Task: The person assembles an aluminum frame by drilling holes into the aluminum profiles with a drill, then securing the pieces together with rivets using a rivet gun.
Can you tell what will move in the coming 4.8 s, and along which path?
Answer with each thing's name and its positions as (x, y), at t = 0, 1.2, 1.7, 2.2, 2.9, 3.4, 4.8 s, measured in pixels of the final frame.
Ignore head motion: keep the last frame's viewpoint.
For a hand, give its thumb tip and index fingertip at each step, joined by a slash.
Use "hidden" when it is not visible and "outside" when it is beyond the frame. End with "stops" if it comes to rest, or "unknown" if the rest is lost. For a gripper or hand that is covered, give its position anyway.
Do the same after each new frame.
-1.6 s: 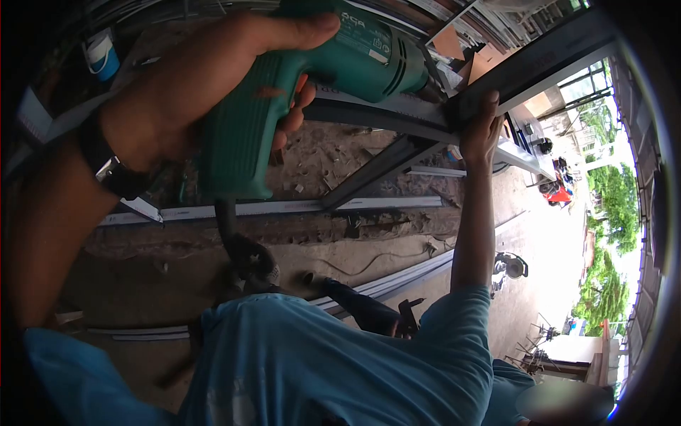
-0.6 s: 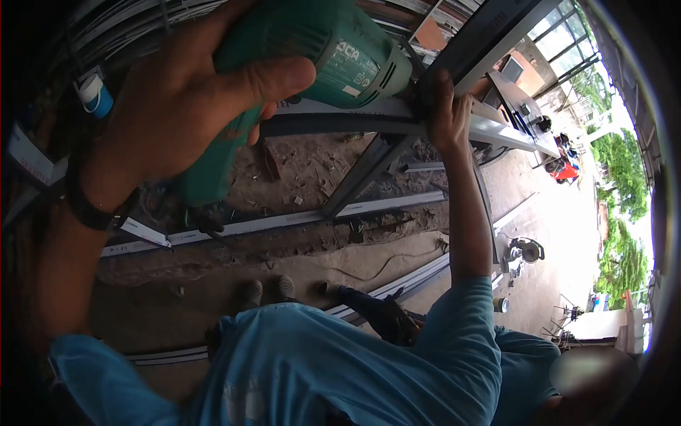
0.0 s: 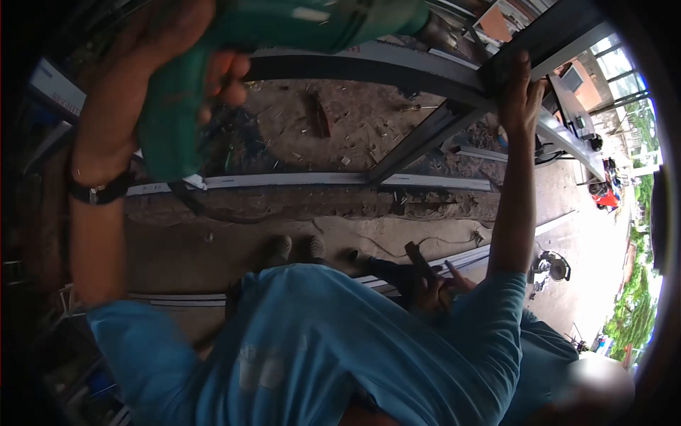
green electric drill: (250, 37) (120, 166) (121, 165) (110, 167) stops
left hand: (195, 2)/(238, 33) (115, 164)/(124, 164) (125, 166)/(122, 165) (57, 137)/(57, 120) unknown
right hand: (514, 56)/(505, 53) (84, 149)/(91, 92) (63, 149)/(59, 103) (62, 153)/(61, 110) (29, 166)/(46, 94) (37, 137)/(56, 89) (64, 150)/(70, 109)

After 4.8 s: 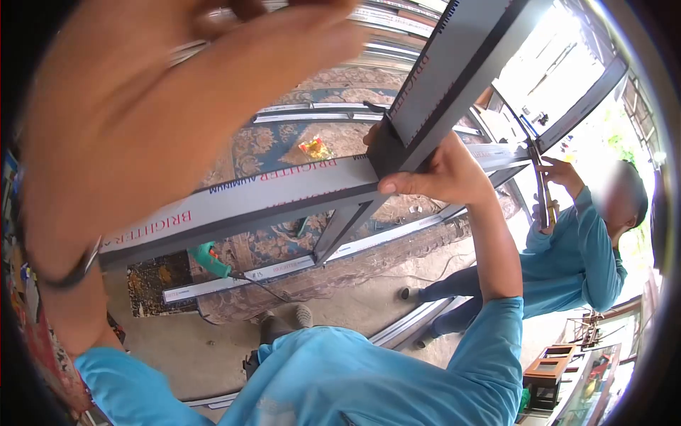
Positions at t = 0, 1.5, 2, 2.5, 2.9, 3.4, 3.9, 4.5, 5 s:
green electric drill: (206, 258) (201, 280) (165, 250) (174, 230) (178, 225) (172, 220) (179, 214) (177, 208) (178, 204)
left hand: (292, 80)/(267, 40) (199, 305)/(198, 286) (112, 312)/(150, 257) (124, 272)/(161, 226) (126, 274)/(155, 207) (112, 251)/(166, 213) (117, 206)/(175, 226) (121, 203)/(181, 226) (119, 186)/(178, 237)
right hand: (388, 196)/(383, 142) (386, 138)/(397, 125) (385, 137)/(395, 138) (385, 135)/(397, 136) (382, 135)/(391, 131) (386, 134)/(397, 119) (389, 133)/(400, 120) (396, 134)/(404, 119) (392, 131)/(399, 122)

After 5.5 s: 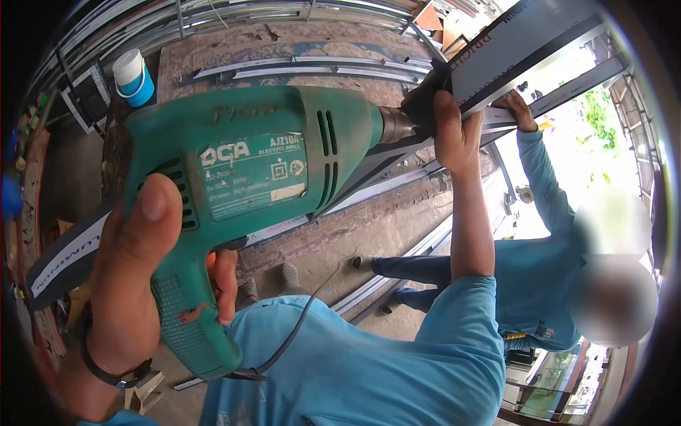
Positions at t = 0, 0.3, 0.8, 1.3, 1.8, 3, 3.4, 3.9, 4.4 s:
green electric drill: (243, 176) (242, 176) (247, 169) (252, 158) (250, 157) (223, 133) (162, 195) (185, 233) (201, 224)
left hand: (137, 163)/(228, 207) (140, 157)/(228, 202) (144, 147)/(242, 202) (147, 128)/(237, 191) (151, 117)/(240, 181) (154, 224)/(159, 84) (116, 355)/(70, 224) (172, 240)/(182, 236) (186, 199)/(198, 203)
right hand: (430, 100)/(433, 94) (433, 98)/(434, 94) (433, 102)/(437, 96) (436, 102)/(440, 92) (439, 98)/(443, 94) (407, 107)/(405, 114) (404, 107)/(406, 112) (438, 78)/(439, 67) (437, 84)/(436, 74)

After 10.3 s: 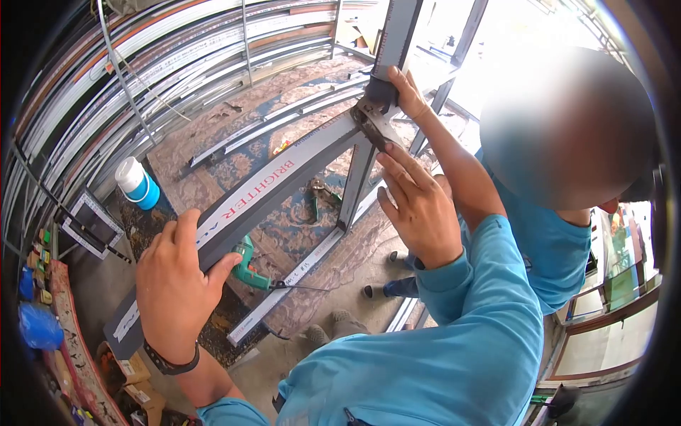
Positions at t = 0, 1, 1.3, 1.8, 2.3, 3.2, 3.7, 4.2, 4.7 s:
green electric drill: (245, 264) (245, 264) (251, 268) (255, 271) (294, 286) (302, 152) (299, 149) (293, 145) (288, 143)
left hand: (227, 257)/(195, 213) (271, 292)/(255, 284) (255, 264)/(251, 264) (243, 252)/(248, 255) (302, 314)/(279, 296) (307, 152)/(270, 152) (299, 149)/(269, 152) (263, 124)/(293, 156) (256, 119)/(289, 151)
right hand: (386, 80)/(372, 80) (407, 74)/(393, 71) (386, 87)/(380, 85) (372, 106)/(362, 81) (372, 102)/(371, 95) (388, 72)/(376, 86) (379, 76)/(372, 82) (376, 70)/(370, 83) (375, 69)/(367, 80)

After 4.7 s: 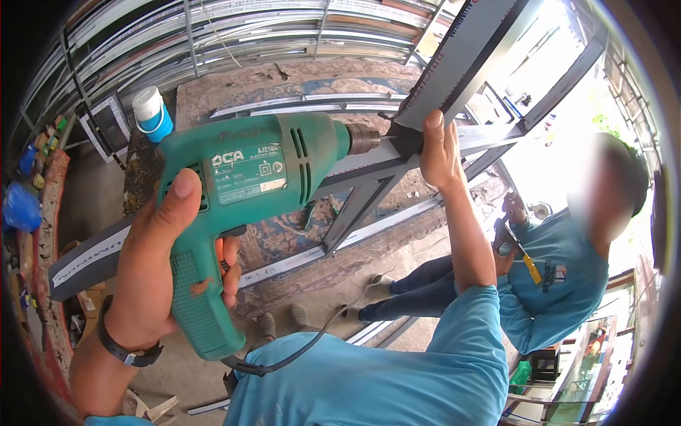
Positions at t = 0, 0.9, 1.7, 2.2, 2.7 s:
green electric drill: (240, 183) (246, 172) (254, 171) (253, 129) (259, 157)
left hand: (175, 158)/(236, 197) (181, 136)/(236, 182) (217, 133)/(259, 187) (239, 100)/(224, 93) (235, 196)/(208, 117)
right hand: (424, 109)/(412, 115) (429, 107)/(415, 117) (424, 107)/(412, 101) (406, 109)/(401, 107) (397, 101)/(396, 110)

